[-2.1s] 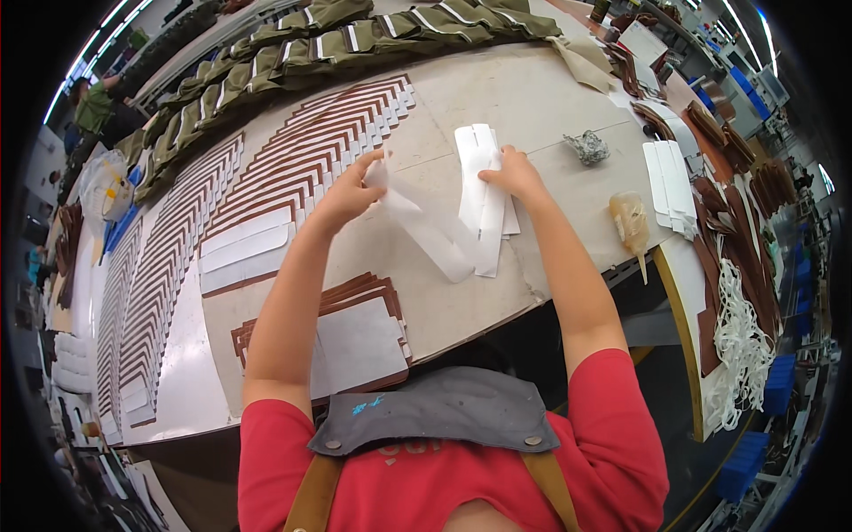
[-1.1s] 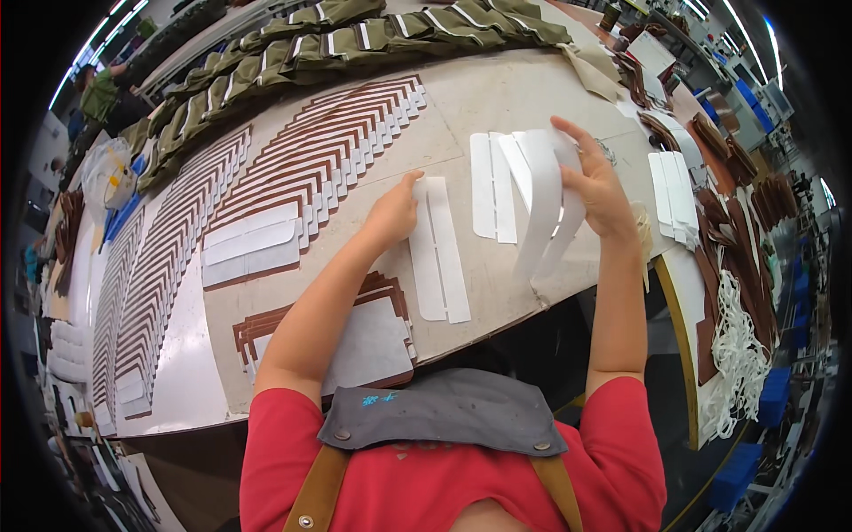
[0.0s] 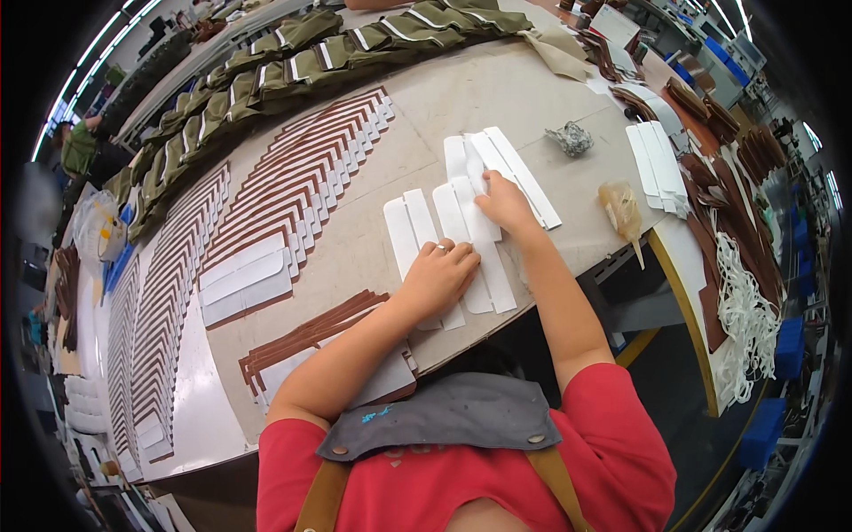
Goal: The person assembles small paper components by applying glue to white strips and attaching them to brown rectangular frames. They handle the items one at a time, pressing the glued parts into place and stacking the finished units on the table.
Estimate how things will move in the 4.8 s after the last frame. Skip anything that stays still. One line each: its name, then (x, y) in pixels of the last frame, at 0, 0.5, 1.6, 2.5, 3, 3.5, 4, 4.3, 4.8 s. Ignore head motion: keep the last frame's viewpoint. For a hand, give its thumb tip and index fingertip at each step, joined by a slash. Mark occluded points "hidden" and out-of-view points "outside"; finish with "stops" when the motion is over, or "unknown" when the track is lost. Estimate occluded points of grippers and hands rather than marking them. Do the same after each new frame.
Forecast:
white slotted strip: (471, 186) (525, 180) (505, 243) stops
glue squeeze bottle: (620, 211) (620, 211) (617, 202) (459, 154) (410, 152) (420, 177) (446, 247) (452, 180) (412, 151)
left hand: (468, 274)/(473, 260) (467, 269)/(469, 252) (452, 275)/(454, 253) (414, 295)/(408, 274) stops
right hand: (483, 197)/(491, 174) (535, 178)/(538, 182) (612, 193)/(634, 188) (503, 146)/(493, 149) (439, 140)/(450, 143) (455, 164)/(462, 168) (486, 240)/(484, 229) (521, 167)/(491, 169) (447, 135)/(453, 138)

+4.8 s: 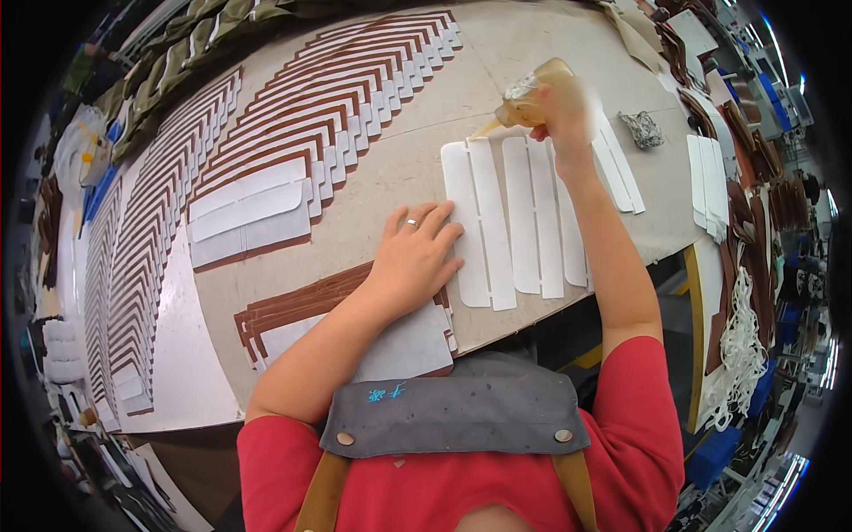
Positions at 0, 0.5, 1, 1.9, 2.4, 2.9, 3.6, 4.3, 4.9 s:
glue squeeze bottle: (537, 100) (553, 183) (570, 260) (560, 114) (572, 195) (614, 155) (592, 133) (622, 182) (596, 119)
left hand: (456, 260)/(455, 231) (454, 259)/(454, 230) (451, 258)/(452, 231) (454, 260)/(454, 231) (450, 258)/(451, 231) (459, 252)/(458, 228) (506, 262)/(508, 246) stops
right hand: (542, 88)/(539, 91) (556, 184)/(551, 169) (551, 304)/(571, 213) (562, 108)/(573, 104) (578, 190)/(577, 173) (632, 160)/(609, 145) (600, 122)/(592, 124) (643, 178)/(620, 166) (604, 110)/(599, 110)

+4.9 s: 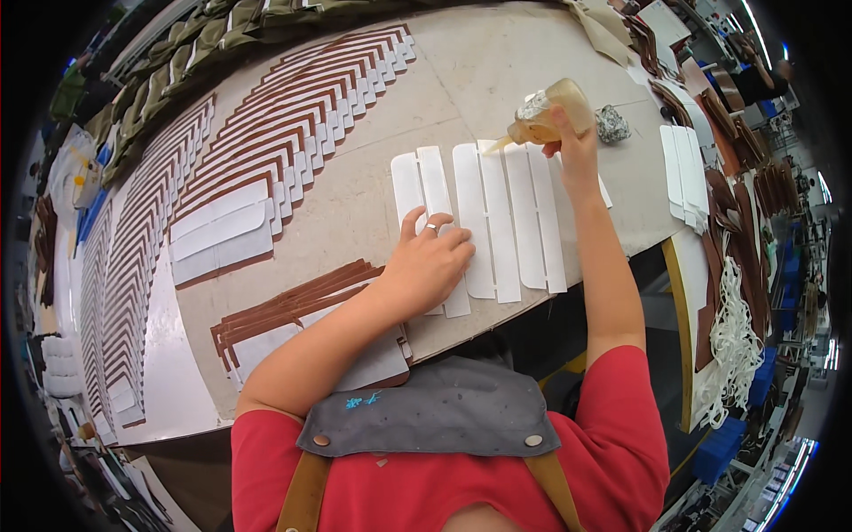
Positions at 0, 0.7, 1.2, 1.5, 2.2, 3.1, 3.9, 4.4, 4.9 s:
glue squeeze bottle: (550, 116) (559, 250) (585, 141) (550, 112) (570, 160) (596, 130) (596, 185) (619, 179) (595, 126)
left hand: (460, 263)/(465, 253) (456, 262)/(462, 251) (458, 261)/(463, 251) (457, 261)/(462, 251) (455, 263)/(462, 252) (502, 264)/(504, 249) (505, 267)/(507, 254) unknown
right hand: (555, 106)/(554, 107) (543, 290)/(561, 207) (573, 154)/(602, 125) (537, 114)/(564, 99) (575, 151)/(580, 145) (604, 124)/(599, 121) (602, 179)/(601, 170) (636, 179)/(622, 166) (597, 121)/(608, 119)

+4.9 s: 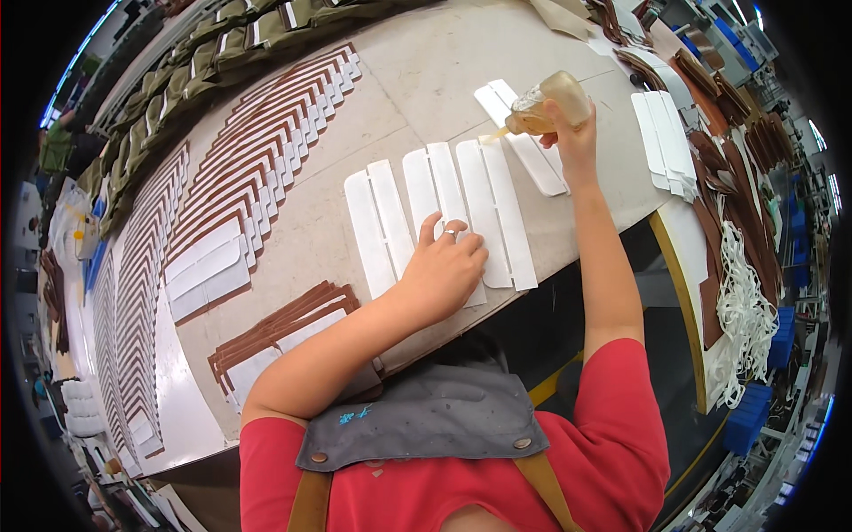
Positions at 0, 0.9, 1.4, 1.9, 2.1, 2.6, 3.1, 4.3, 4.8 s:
white slotted strip: (385, 234) (385, 234) (385, 234) (385, 234) (385, 234) (385, 234) (385, 234) (288, 285) (306, 355)
glue squeeze bottle: (549, 106) (576, 236) (560, 118) (558, 112) (571, 129) (593, 199) (632, 216) (578, 215) (578, 215)
left hand: (473, 271)/(475, 257) (473, 268)/(473, 254) (475, 268)/(474, 256) (475, 270)/(475, 258) (474, 269)/(474, 257) (471, 267)/(472, 254) (446, 267)/(444, 245) (231, 354)/(218, 317) (256, 404)/(241, 405)
right hand: (547, 101)/(563, 96) (559, 276)/(579, 197) (545, 128)/(574, 106) (549, 114)/(573, 103) (567, 126)/(585, 120) (597, 195)/(604, 180) (654, 198)/(634, 177) (356, 249)/(372, 210) (370, 335)/(364, 293)

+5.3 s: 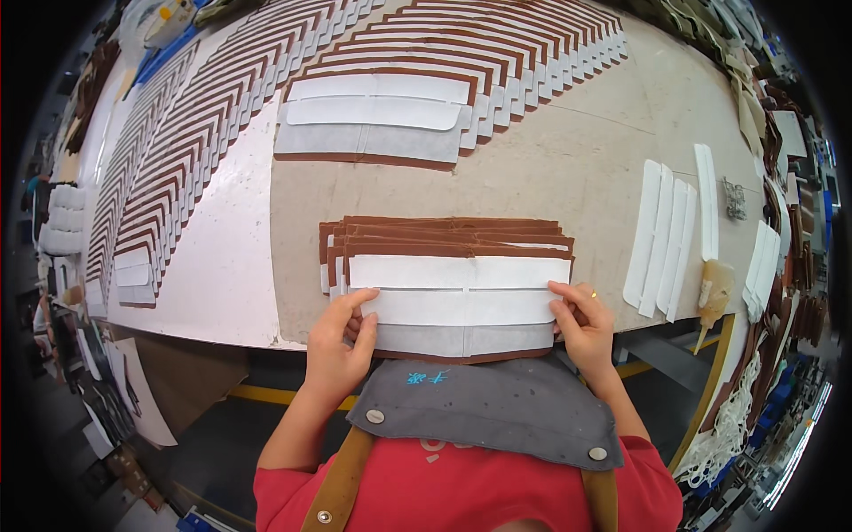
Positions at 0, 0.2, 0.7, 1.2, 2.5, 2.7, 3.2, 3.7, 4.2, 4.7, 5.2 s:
white slotted strip: (462, 289) (462, 290) (462, 291) (458, 290) (460, 287) (459, 287) (458, 291) (461, 285) (439, 285) (409, 265) (354, 112)
brown rectangular panel with white lining: (461, 305) (461, 305) (461, 305) (461, 305) (461, 305) (461, 305) (461, 305) (461, 305) (442, 300) (409, 280) (353, 129)
left hand: (372, 318)/(374, 294) (375, 318)/(379, 288) (374, 316)/(378, 285) (363, 315)/(371, 283) (450, 321)/(464, 302) (451, 322)/(465, 301) (449, 323)/(465, 304) (452, 320)/(463, 303) (374, 307)/(366, 261) (302, 242)/(280, 201) (266, 109)/(250, 96)
right hand: (552, 306)/(549, 286) (551, 305)/(547, 286) (550, 308)/(549, 288) (544, 306)/(543, 279) (482, 261)/(480, 248) (482, 256)/(480, 249) (486, 262)/(486, 259) (484, 255)/(484, 247) (487, 250)/(484, 244) (498, 247)/(491, 202) (453, 98)/(465, 81)

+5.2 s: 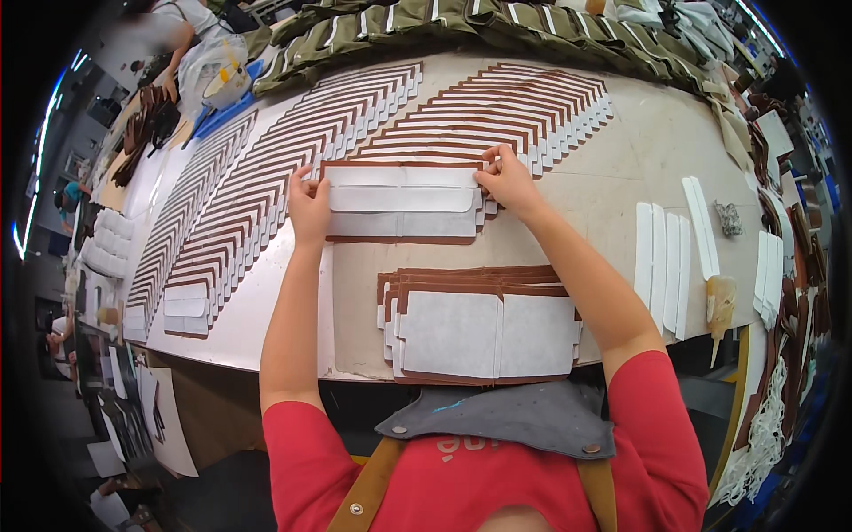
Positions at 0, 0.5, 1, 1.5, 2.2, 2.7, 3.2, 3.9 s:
white slotted strip: (651, 266) (651, 266) (651, 266) (651, 266) (645, 259) (533, 249) (505, 306) (493, 327)
left hand: (326, 181)/(312, 168) (335, 181)/(325, 167) (336, 178)/(325, 165) (374, 208)/(378, 204) (469, 326)/(481, 300) (449, 294)/(454, 275) (424, 333)/(415, 315) (417, 345)/(420, 322)
right hand: (476, 175)/(485, 160) (478, 181)/(485, 167) (493, 175)/(496, 170) (665, 178)/(667, 194) (634, 200)/(637, 200) (627, 248)/(616, 232) (592, 313)/(611, 279) (563, 352)/(562, 326)

